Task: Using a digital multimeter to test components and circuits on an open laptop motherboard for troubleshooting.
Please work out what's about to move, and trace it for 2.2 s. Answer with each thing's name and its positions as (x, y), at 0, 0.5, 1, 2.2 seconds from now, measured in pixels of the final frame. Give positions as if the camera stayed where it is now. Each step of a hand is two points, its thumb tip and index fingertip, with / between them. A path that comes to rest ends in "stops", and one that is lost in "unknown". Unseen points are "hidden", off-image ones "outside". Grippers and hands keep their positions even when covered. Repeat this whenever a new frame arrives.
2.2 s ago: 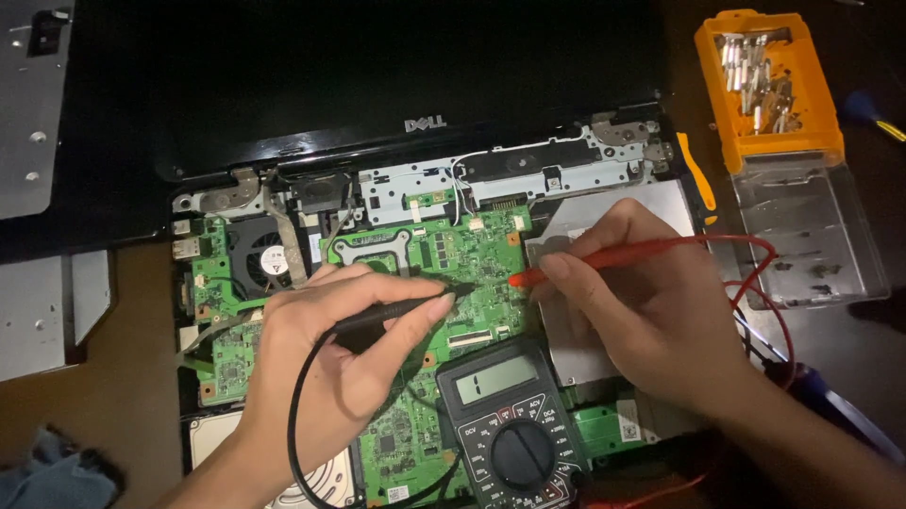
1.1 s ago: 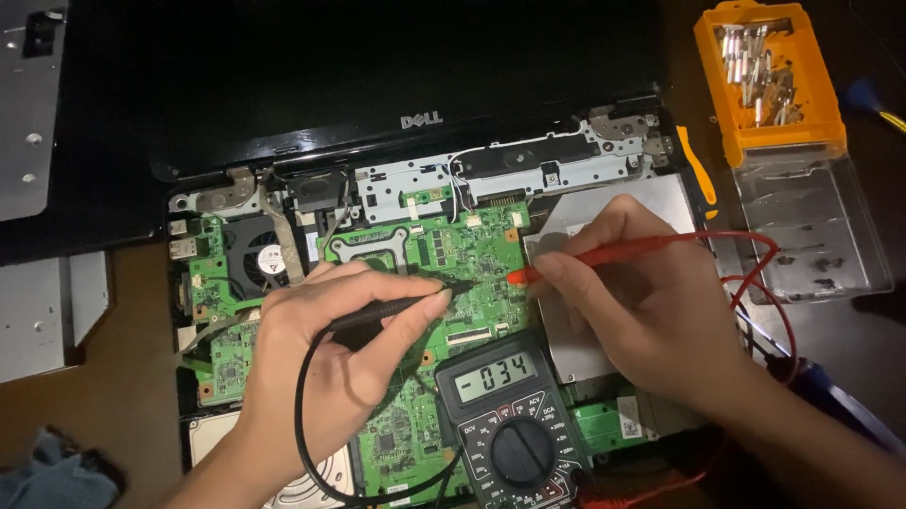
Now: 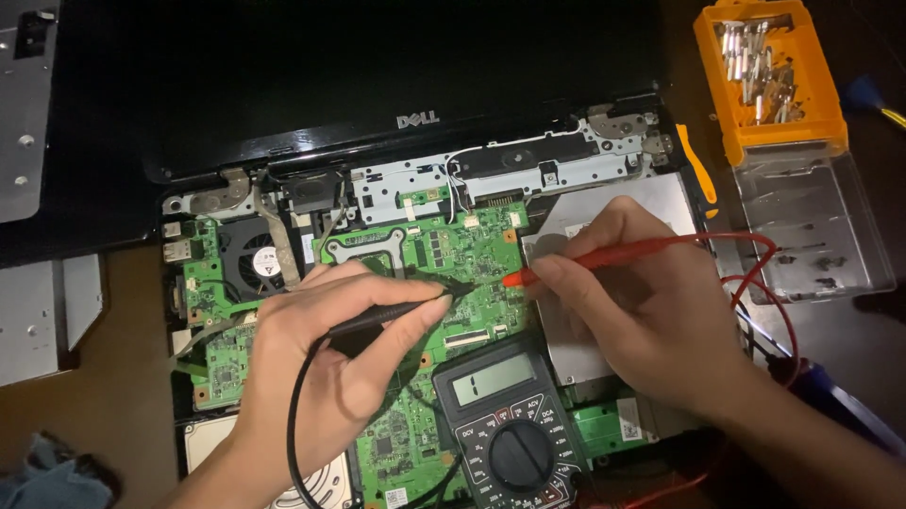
black multimeter probe: (392, 311) (393, 310) (330, 297) (321, 296)
red multimeter probe: (583, 263) (582, 263) (582, 254) (539, 285)
left hand: (440, 312)/(443, 301) (441, 310)/(444, 299) (391, 279)/(392, 270) (377, 267)/(380, 275)
right hand: (545, 269)/(567, 278) (543, 272)/(564, 279) (555, 259)/(558, 259) (522, 297)/(500, 273)

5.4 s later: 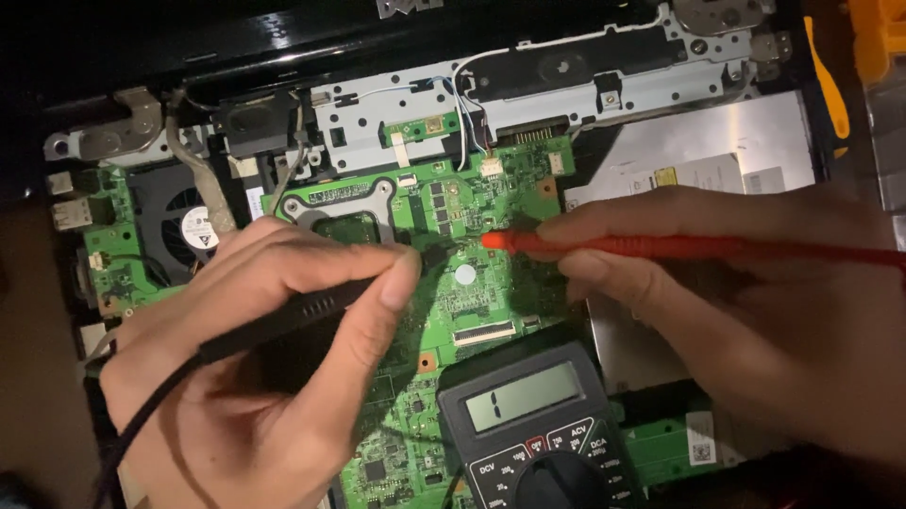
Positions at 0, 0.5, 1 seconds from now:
black multimeter probe: (323, 304) (322, 303) (224, 307)
left hand: (381, 242)/(381, 247) (390, 237)/(387, 245) (328, 236)/(328, 246)

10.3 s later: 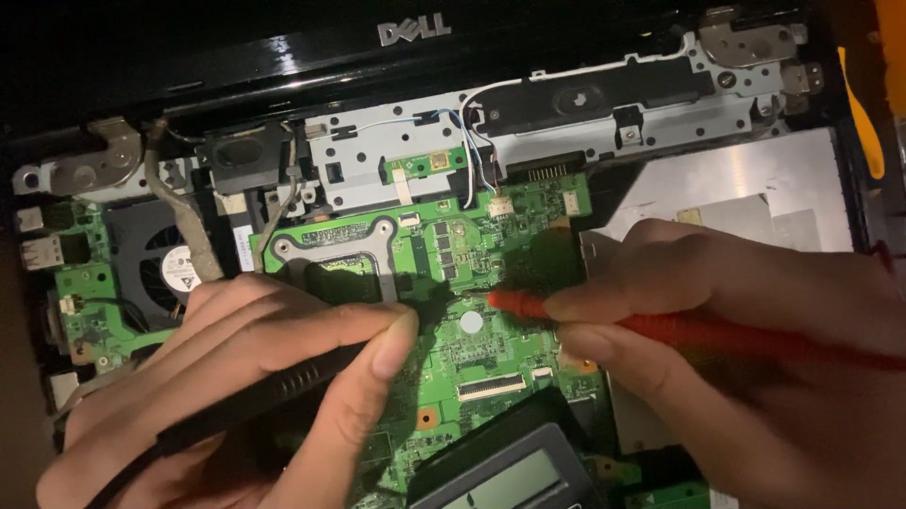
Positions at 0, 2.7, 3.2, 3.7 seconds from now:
black multimeter probe: (300, 379) (437, 318) (445, 341) (390, 346)
left hand: (404, 420)/(408, 436) (428, 328)/(425, 372) (256, 276)/(239, 323) (397, 309)/(378, 405)

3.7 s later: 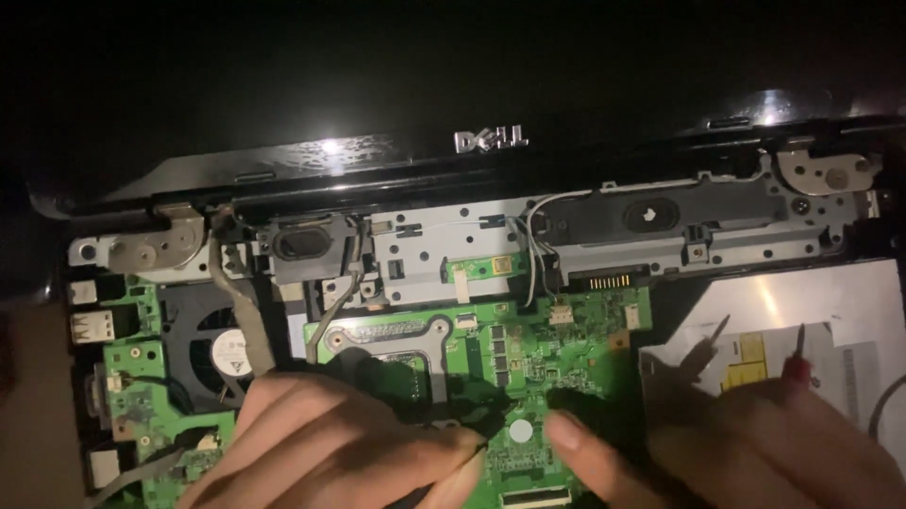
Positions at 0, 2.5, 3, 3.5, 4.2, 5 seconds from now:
black multimeter probe: (436, 478) (457, 459) (469, 447) (476, 440) (441, 438) (347, 484)
red multimeter probe: (797, 376) hidden hidden hidden (822, 450) (786, 404)
left hand: (446, 440)/outside (237, 466)/(255, 491) (231, 471)/(264, 480) (242, 467)/(262, 487) (220, 438)/(234, 457) (339, 365)/(350, 378)

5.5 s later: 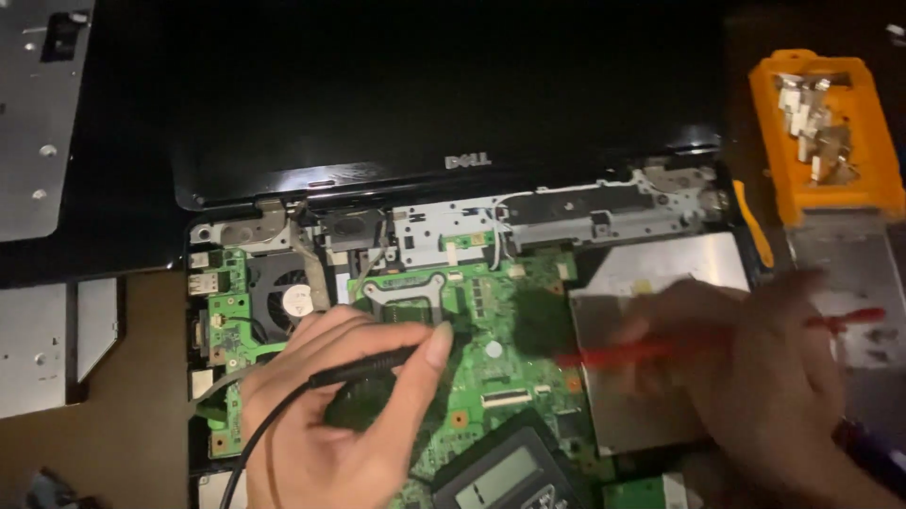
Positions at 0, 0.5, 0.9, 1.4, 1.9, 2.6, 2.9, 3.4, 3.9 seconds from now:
black multimeter probe: (379, 363) (373, 368) (373, 368) (375, 367) (375, 368) (373, 360) (414, 325) (416, 320) (416, 316)
red multimeter probe: (644, 351) (595, 341) (585, 346) (583, 359) (583, 360) (629, 327) (646, 324) (634, 328) (622, 328)
left hand: (446, 333)/(441, 344) (437, 348)/(434, 354) (436, 353)/(433, 356) (439, 356)/(436, 352) (441, 355)/(435, 353) (431, 346)/(432, 334) (472, 320)/(472, 327) (474, 316)/(467, 360) (478, 322)/(472, 354)
right hand: (621, 342)/(605, 353) (549, 358)/(542, 334) (542, 361)/(540, 341) (547, 372)/(539, 351) (546, 371)/(535, 351) (592, 313)/(592, 323) (615, 297)/(626, 327) (598, 309)/(608, 328) (587, 317)/(607, 331)

